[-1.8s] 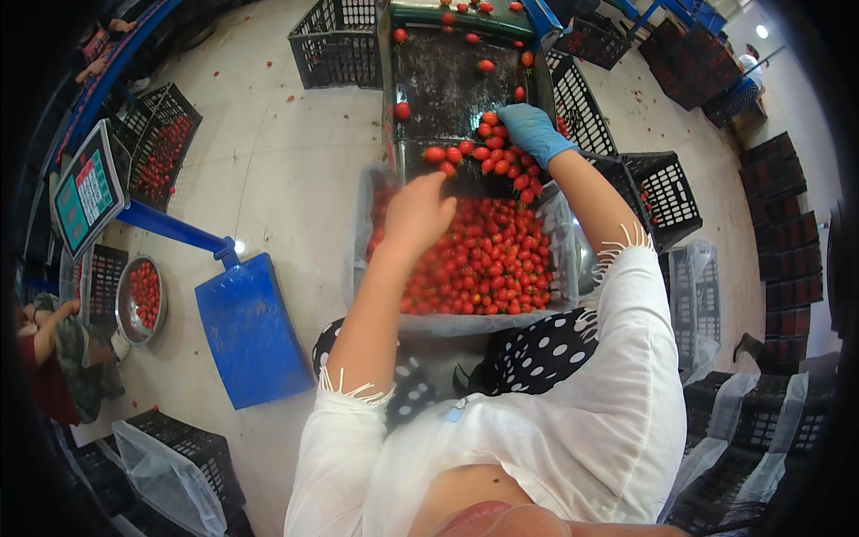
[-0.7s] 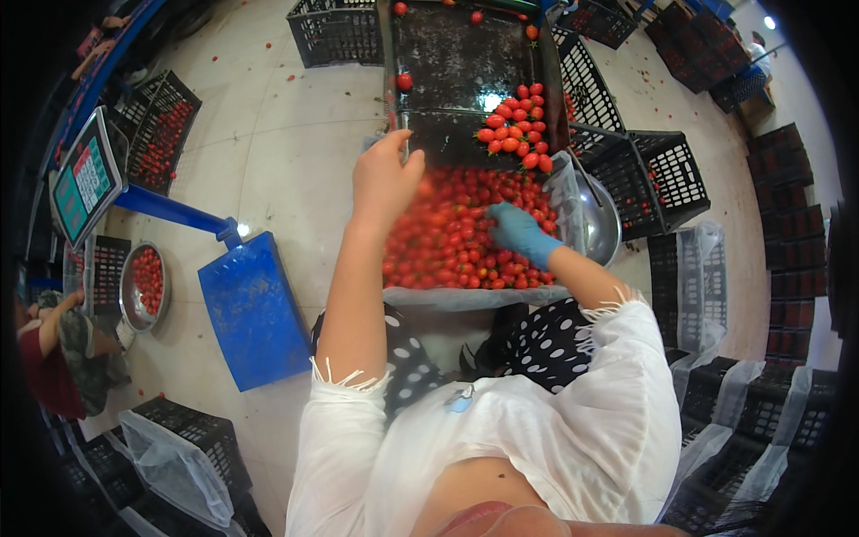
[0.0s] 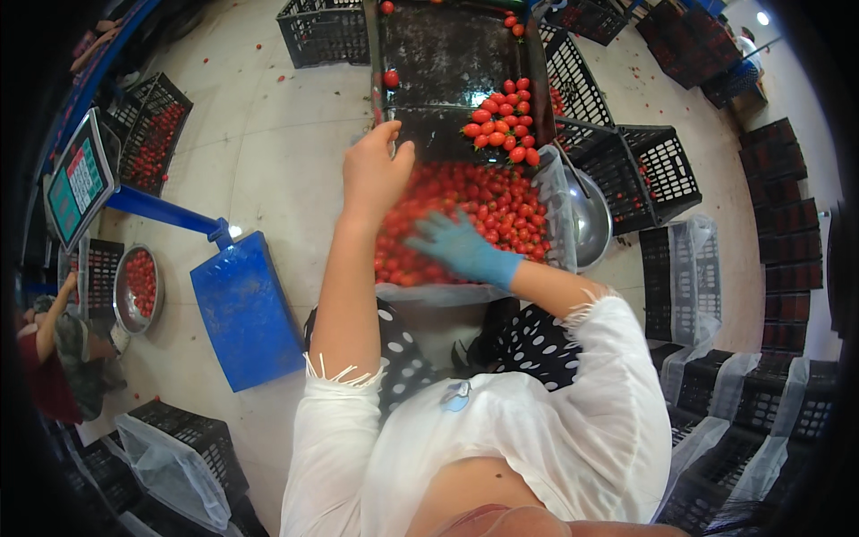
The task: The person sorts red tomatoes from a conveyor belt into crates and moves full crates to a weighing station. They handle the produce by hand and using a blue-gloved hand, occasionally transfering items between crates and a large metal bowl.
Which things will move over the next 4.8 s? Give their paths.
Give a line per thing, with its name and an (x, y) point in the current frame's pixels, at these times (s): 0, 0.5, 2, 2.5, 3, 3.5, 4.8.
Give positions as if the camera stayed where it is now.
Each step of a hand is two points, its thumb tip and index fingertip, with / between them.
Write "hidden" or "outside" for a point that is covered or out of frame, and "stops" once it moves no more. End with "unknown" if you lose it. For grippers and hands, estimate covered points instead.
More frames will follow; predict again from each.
hinged metal chute flap: (459, 134) (459, 134) (459, 134) (459, 134) (459, 134) (459, 134) (499, 121)
left hand: (405, 144)/(394, 126) (387, 149)/(376, 130) (405, 149)/(394, 130) (402, 147)/(395, 133) (408, 145)/(400, 132) (424, 147)/(422, 142) (376, 118)/(397, 99)
right hand: (444, 251)/(419, 237) (457, 218)/(448, 190) (491, 87)/(490, 68) (480, 154)/(493, 127) (401, 90)/(413, 58) (430, 173)/(418, 152) (522, 216)/(521, 202)

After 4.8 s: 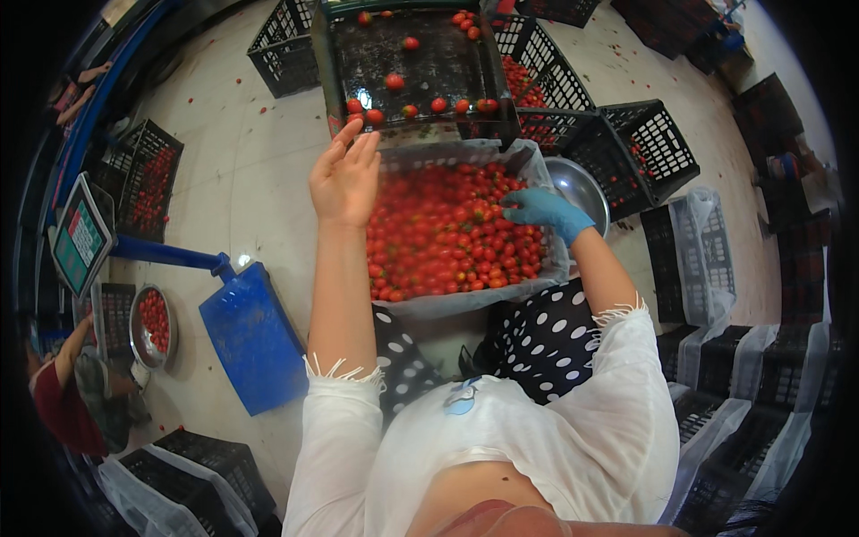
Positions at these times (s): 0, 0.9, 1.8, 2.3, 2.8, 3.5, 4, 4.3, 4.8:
hinged metal chute flap: (424, 130) (444, 137) (441, 121) (440, 130) (444, 127) (445, 129) (443, 130) (444, 130) (449, 135)
left hand: (336, 143)/(356, 120) (382, 122)/(400, 107) (345, 140)/(363, 114) (339, 139)/(356, 113) (339, 138)/(355, 113) (340, 137)/(356, 111) (335, 137)/(351, 110) stops
right hand: (507, 215)/(506, 200) (532, 216)/(527, 208) (512, 226)/(510, 211) (505, 224)/(502, 212) unknown

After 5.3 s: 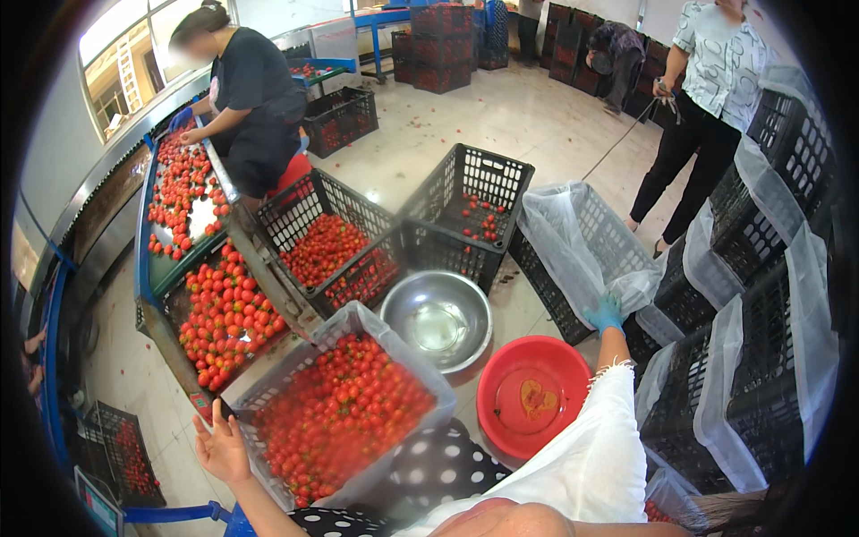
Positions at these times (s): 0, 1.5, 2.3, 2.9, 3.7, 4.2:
black crate with white mesh liner: (585, 258) (566, 302) (543, 304) stops
hinged metal chute flap: (258, 367) (223, 388) (210, 400) (225, 385) (236, 394) (231, 381)
left hand: (197, 438)/(193, 413) (205, 431)/(200, 407) (214, 420)/(214, 402) (226, 416)/(233, 398) (217, 406)/(237, 386) (252, 407)/(271, 403)
right hand: (587, 307)/(608, 291) (559, 333)/(572, 318) (208, 239)/(218, 225) (221, 277)/(223, 255) (243, 369)/(224, 333) (218, 267)/(219, 241)

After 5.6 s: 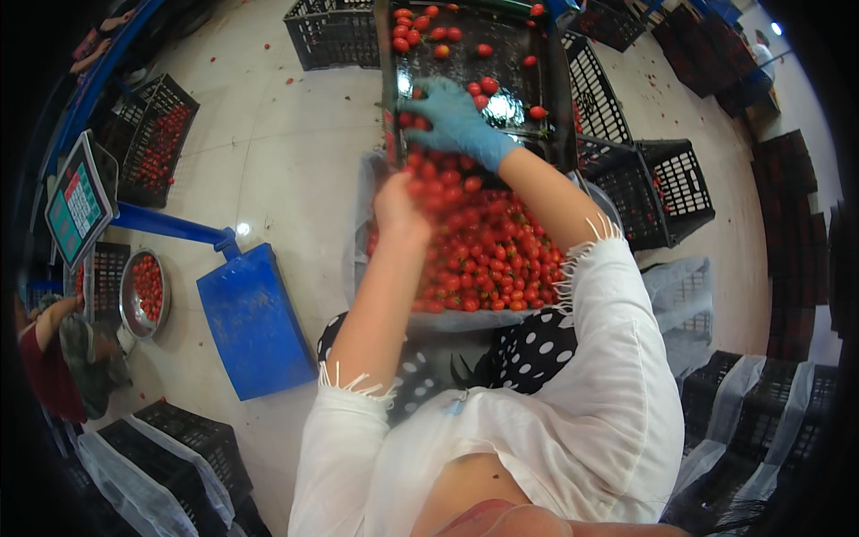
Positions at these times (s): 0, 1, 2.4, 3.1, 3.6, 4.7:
left hand: (413, 166)/(416, 165) (493, 201)/(491, 165) (427, 281)/(427, 256) (444, 287)/(443, 277) (432, 302)/(415, 278) (357, 250)/(353, 247)
right hand: (410, 134)/(404, 107) (508, 264)/(493, 240) (496, 228)/(491, 209) (501, 301)/(493, 290) (528, 243)/(506, 237) (484, 277)/(482, 267)

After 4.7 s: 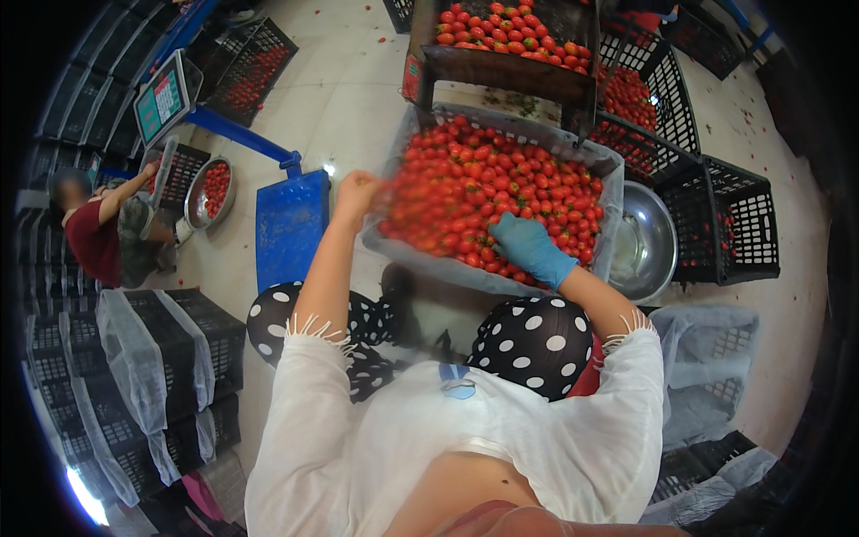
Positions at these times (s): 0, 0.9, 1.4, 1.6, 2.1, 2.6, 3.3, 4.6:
handful of red tomatoes: hidden hidden hidden hidden hidden hidden (565, 249) (671, 315)
left hand: (383, 186)/(380, 183) (732, 363)/(719, 281) (444, 232)/(437, 216) (421, 248)/(416, 236) (417, 204)/(419, 193) (450, 180)/(446, 174) (512, 205)/(506, 199) (429, 189)/(422, 181)
right hand: (500, 244)/(501, 234) (738, 379)/(737, 368) (566, 244)/(571, 229) (555, 242)/(563, 233) (520, 163)/(524, 162) (569, 190)/(574, 186) (577, 218)/(556, 214) (684, 298)/(682, 284)

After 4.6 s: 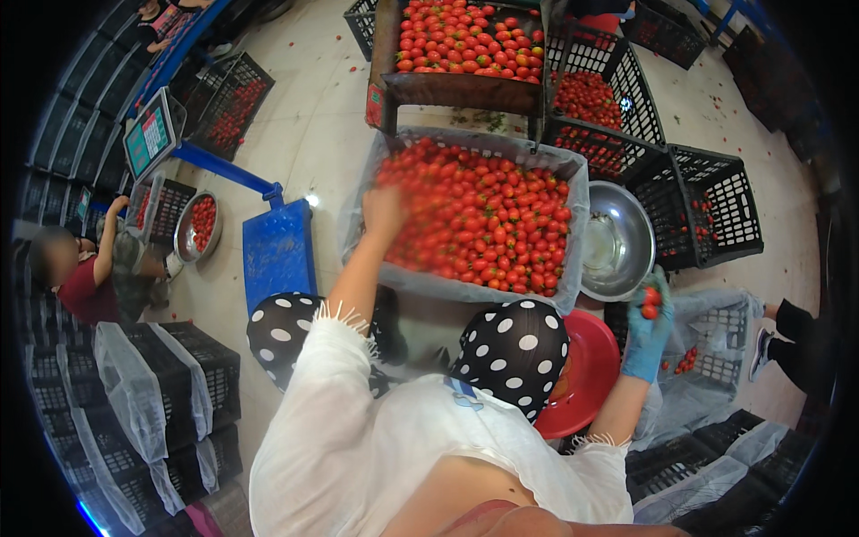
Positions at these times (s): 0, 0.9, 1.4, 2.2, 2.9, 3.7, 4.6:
handful of red tomatoes: (651, 303) (686, 326) hidden hidden hidden hidden hidden
left hand: (403, 209)/(395, 202) (443, 233)/(440, 216) (513, 210)/(519, 196) (491, 243)/(497, 223) (380, 232)/(375, 212) (354, 216)/(349, 203) (341, 206)/(338, 196)
right hand: (662, 285)/(658, 272) (706, 324)/(698, 309) (576, 224)/(577, 211) (557, 186)/(553, 173) (645, 251)/(641, 229) (373, 232)/(374, 219) (428, 201)/(435, 198)

